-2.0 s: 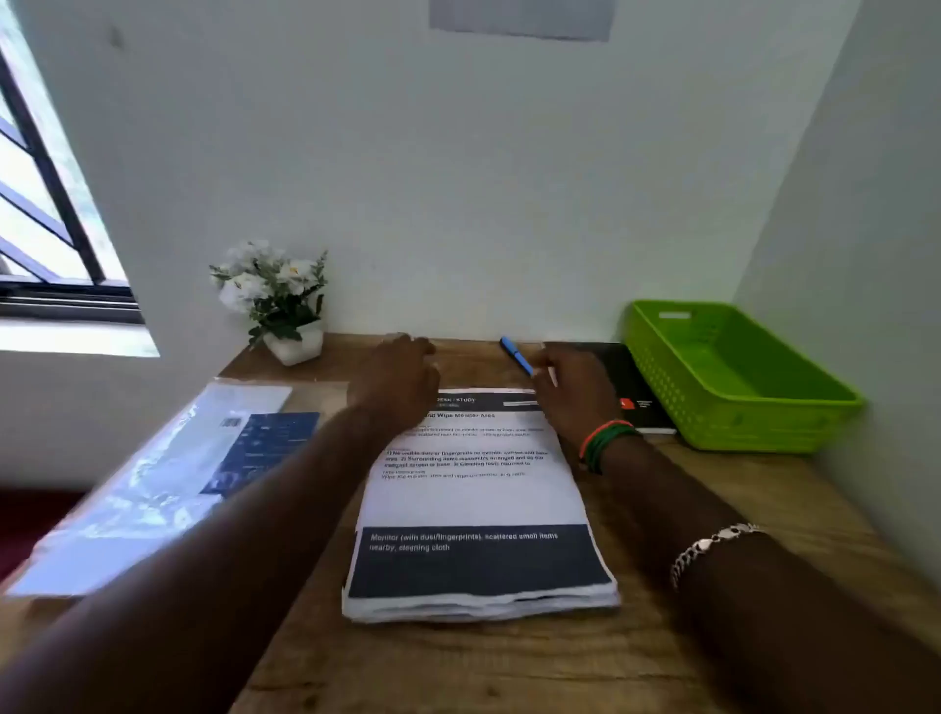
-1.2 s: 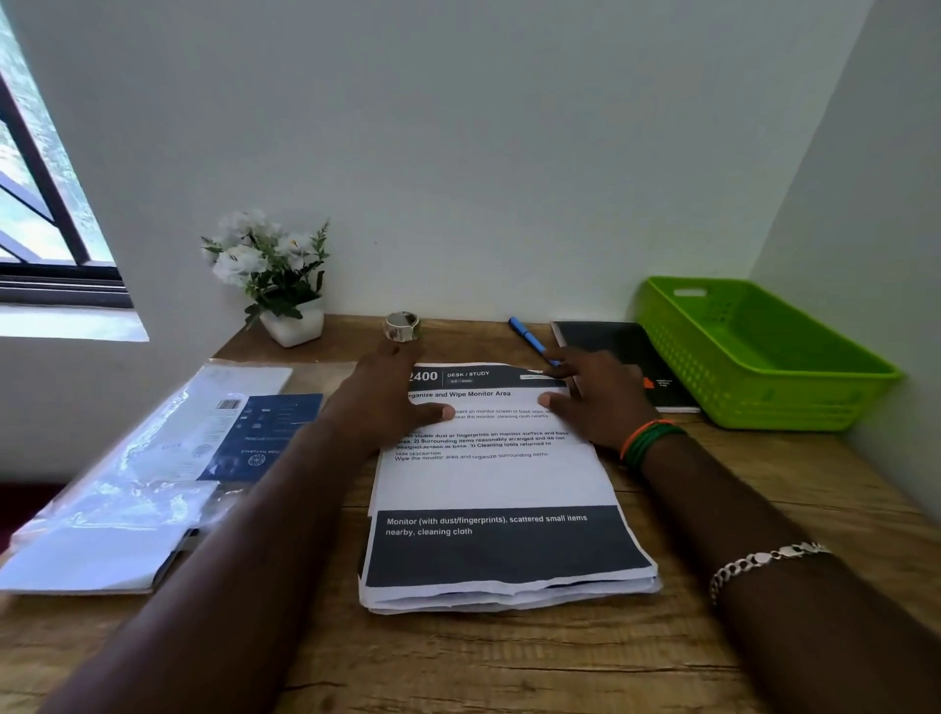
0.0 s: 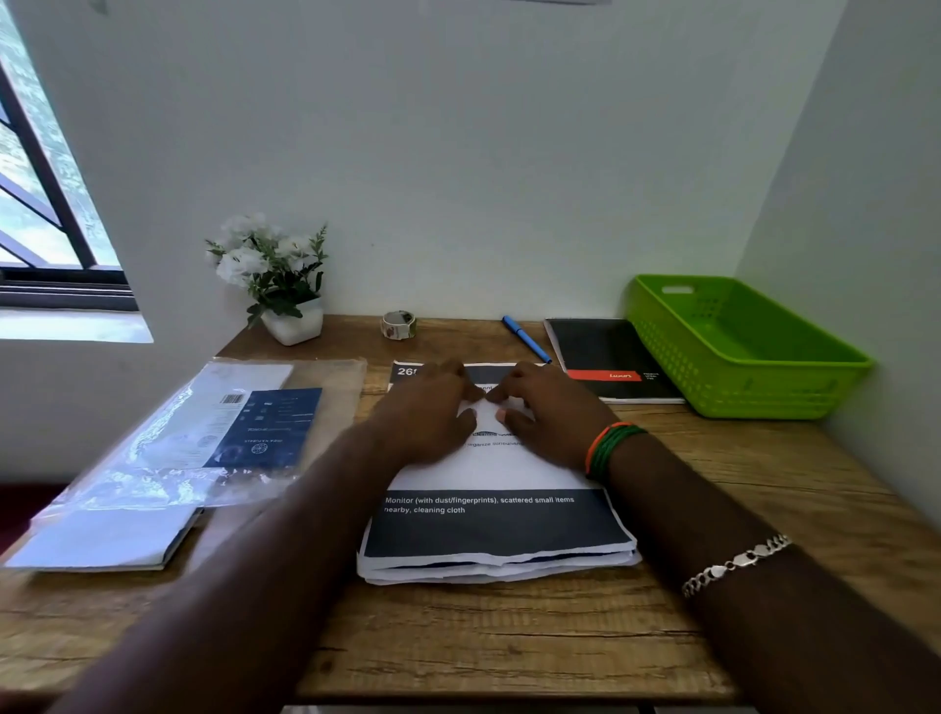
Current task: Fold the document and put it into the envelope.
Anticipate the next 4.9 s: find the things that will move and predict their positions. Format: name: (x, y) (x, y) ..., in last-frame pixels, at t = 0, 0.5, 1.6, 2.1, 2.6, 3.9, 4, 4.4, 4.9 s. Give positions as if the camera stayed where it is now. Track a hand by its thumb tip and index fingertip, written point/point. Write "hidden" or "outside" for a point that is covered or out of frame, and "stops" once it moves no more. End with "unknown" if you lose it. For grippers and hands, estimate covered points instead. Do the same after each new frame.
printed paper sheet: (493, 470) (489, 468) (495, 464) (499, 458) (481, 434) (483, 431) (486, 430) (474, 428) (483, 426)
left hand: (475, 406)/(484, 385) (466, 403)/(459, 387) (491, 375)/(486, 372) (422, 374)/(418, 384) (417, 348)/(416, 353) (468, 422)/(470, 388) (477, 422)/(478, 387) (410, 395)/(406, 399) (461, 410)/(450, 394)
right hand: (497, 410)/(486, 393) (492, 408)/(478, 392) (521, 384)/(525, 381) (537, 383)/(540, 379) (553, 369)/(550, 364) (501, 416)/(497, 400) (500, 414)/(493, 400) (501, 413)/(494, 396) (510, 397)/(515, 403)

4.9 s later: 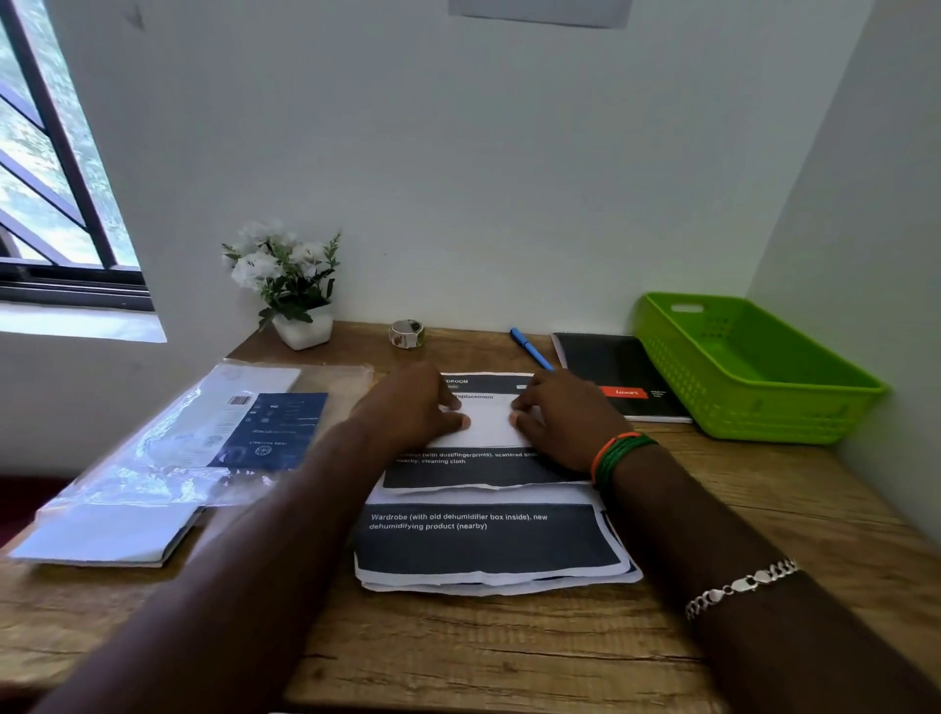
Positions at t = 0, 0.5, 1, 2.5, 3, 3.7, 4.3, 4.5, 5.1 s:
printed paper sheet: (487, 437) (490, 439) (486, 440) (489, 424) (495, 406) (493, 420) (499, 417) (500, 417) (492, 418)
left hand: (466, 419)/(455, 403) (451, 418)/(443, 395) (452, 416)/(449, 406) (442, 375)/(440, 376) (456, 370)/(445, 368) (472, 438)/(446, 424) (505, 423)/(502, 401) (502, 421)/(494, 407) (486, 416)/(473, 392)
right hand: (515, 409)/(520, 415) (535, 398)/(539, 387) (522, 413)/(525, 405) (544, 381)/(546, 383) (552, 387)/(560, 374) (531, 432)/(537, 422) (505, 421)/(507, 401) stops

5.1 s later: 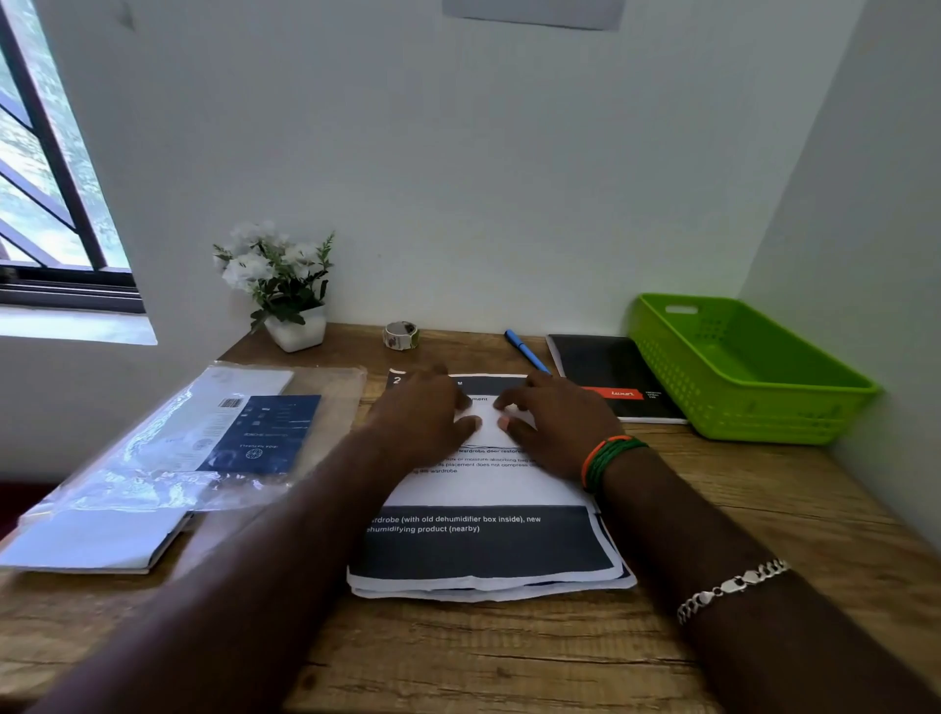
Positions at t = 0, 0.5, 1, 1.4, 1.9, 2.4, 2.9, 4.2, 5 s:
printed paper sheet: (487, 420) (490, 421) (488, 422) (495, 412) (497, 409) (490, 427) (479, 427) (488, 465) (488, 465)
white envelope: (104, 524) (104, 524) (104, 524) (104, 524) (104, 524) (104, 524) (104, 524) (113, 505) (88, 498)
left hand: (481, 418)/(468, 393) (458, 416)/(434, 408) (458, 417)/(438, 403) (482, 371)/(484, 377) (424, 367)/(414, 384) (424, 388)/(422, 399) (420, 406)/(424, 411) (104, 576)/(139, 495) (68, 575)/(79, 465)
right hand: (497, 416)/(495, 402) (551, 393)/(554, 401) (523, 409)/(527, 402) (524, 386)/(525, 384) (543, 382)/(545, 384) (562, 409)/(559, 404) (551, 410)/(548, 416) (107, 556)/(122, 547) (75, 536)/(107, 534)

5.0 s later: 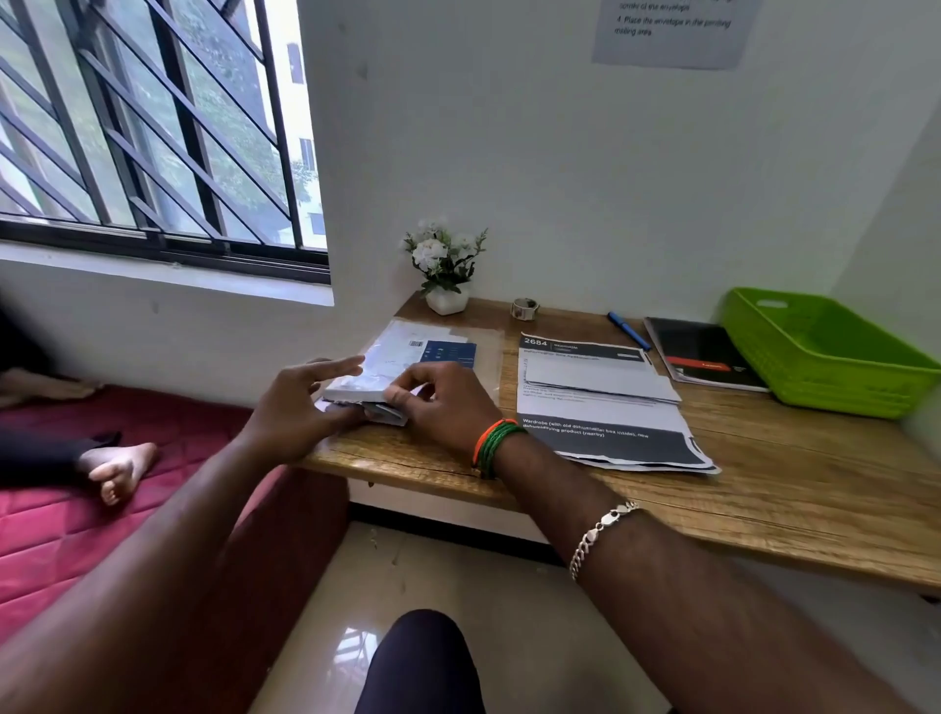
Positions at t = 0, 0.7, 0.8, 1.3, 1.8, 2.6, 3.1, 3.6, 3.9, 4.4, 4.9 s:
white envelope: (365, 383) (396, 308) (428, 281) (524, 314) (540, 363) (536, 363) (537, 360) stops
left hand: (370, 418)/(364, 361) (397, 316)/(320, 243) (462, 300)/(359, 206) (564, 355)/(579, 250) (595, 387)/(598, 316) (607, 394)/(595, 313) (608, 391)/(596, 309) (607, 392)/(593, 310) (606, 390)/(591, 308) stops
right hand: (387, 392)/(394, 397) (434, 278)/(437, 271) (477, 255)/(481, 248) (633, 292)/(630, 302) (630, 340)/(631, 335) (636, 345)/(635, 336) (639, 352)/(631, 341) (640, 343)/(634, 335) (641, 345)/(633, 332) (644, 335)/(638, 329) (632, 340)/(630, 335)

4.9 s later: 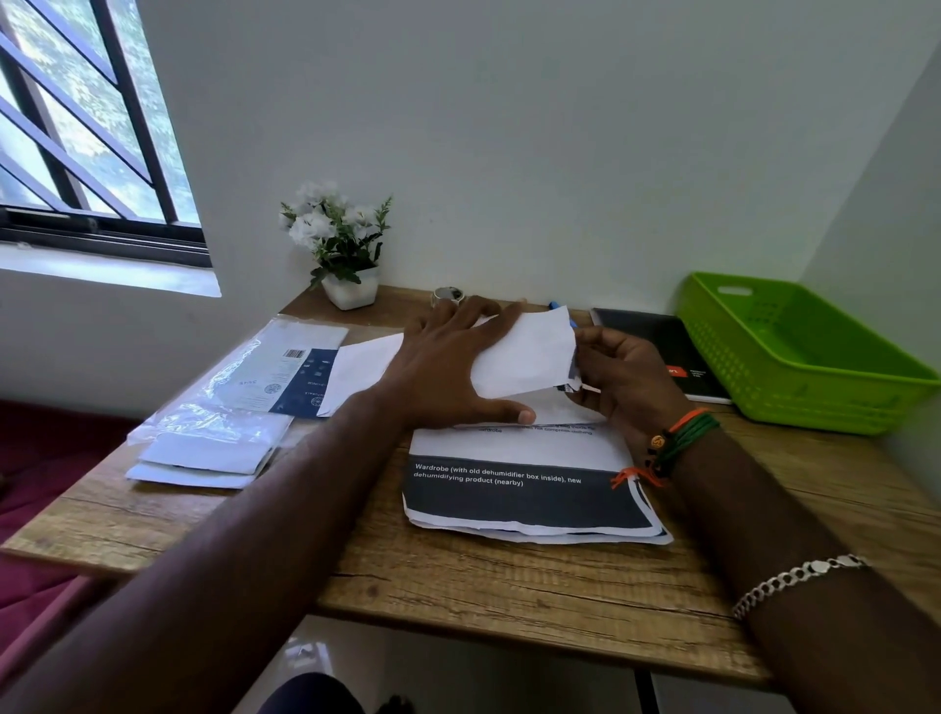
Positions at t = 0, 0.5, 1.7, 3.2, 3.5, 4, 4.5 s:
printed paper sheet: (550, 408) (550, 408) (545, 401) (624, 338) (628, 361) (594, 357) (599, 349)
white envelope: (448, 364) (455, 370) (423, 357) (398, 342) (416, 351) (423, 364) (428, 363)
left hand: (533, 411)/(518, 297) (527, 411)/(525, 303) (512, 393)/(489, 295) (491, 378)/(465, 281) (501, 399)/(487, 295) (512, 408)/(505, 308) (519, 405)/(512, 305)
right hand: (565, 347)/(562, 339) (558, 370)/(567, 338) (570, 388)/(581, 363) (650, 341)/(654, 336) (640, 354)/(640, 347) (641, 346)/(637, 345) (605, 347)/(608, 348)

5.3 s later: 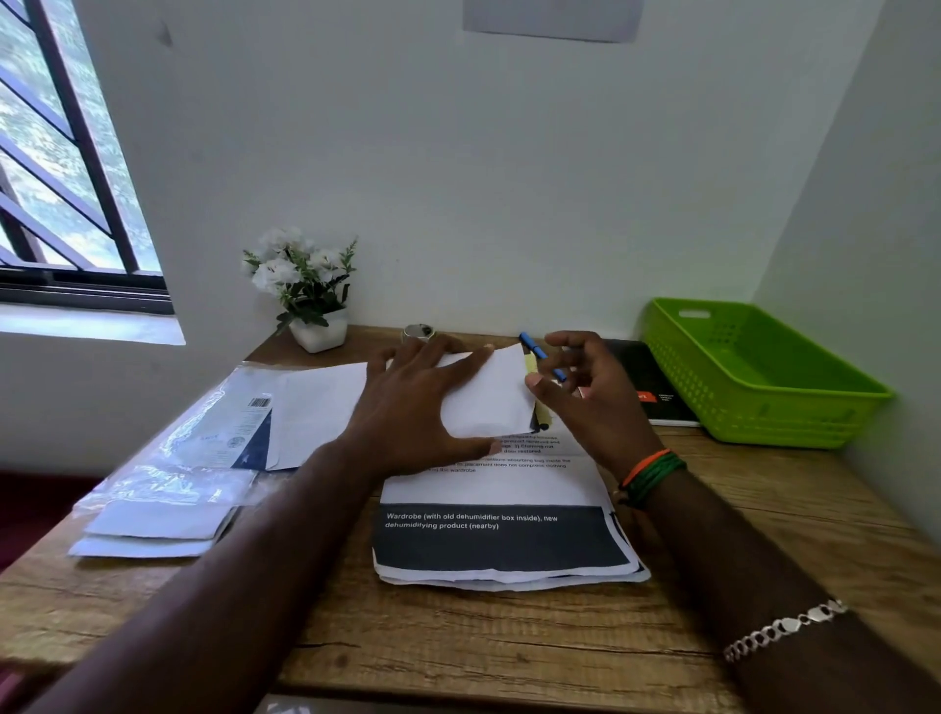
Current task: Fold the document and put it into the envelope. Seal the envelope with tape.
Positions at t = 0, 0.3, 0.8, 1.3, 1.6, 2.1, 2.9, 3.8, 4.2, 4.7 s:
white envelope: (403, 406) (409, 401) (410, 388) (616, 250) (536, 331) (511, 355) (455, 410) (466, 418) stops
small tape roll: (419, 331) (419, 331) (419, 331) (419, 331) (419, 331) (419, 331) (419, 331) (419, 331) (435, 338) (523, 344)
left hand: (499, 439)/(485, 338) (508, 432)/(503, 343) (516, 416)/(503, 330) (518, 349)/(505, 323) (494, 342)/(502, 342) (406, 347)/(414, 345) (344, 389)/(349, 381) (405, 342)/(407, 334) (429, 344)/(427, 338) (511, 345)/(507, 353)
right hand: (529, 377)/(547, 343) (532, 387)/(544, 377) (531, 378)/(537, 368) (633, 294)/(637, 308) (491, 377)/(494, 364) (621, 341)/(637, 329) (567, 419)/(557, 402) (538, 401)/(544, 393) (543, 392)/(556, 385) (519, 372)/(532, 356)

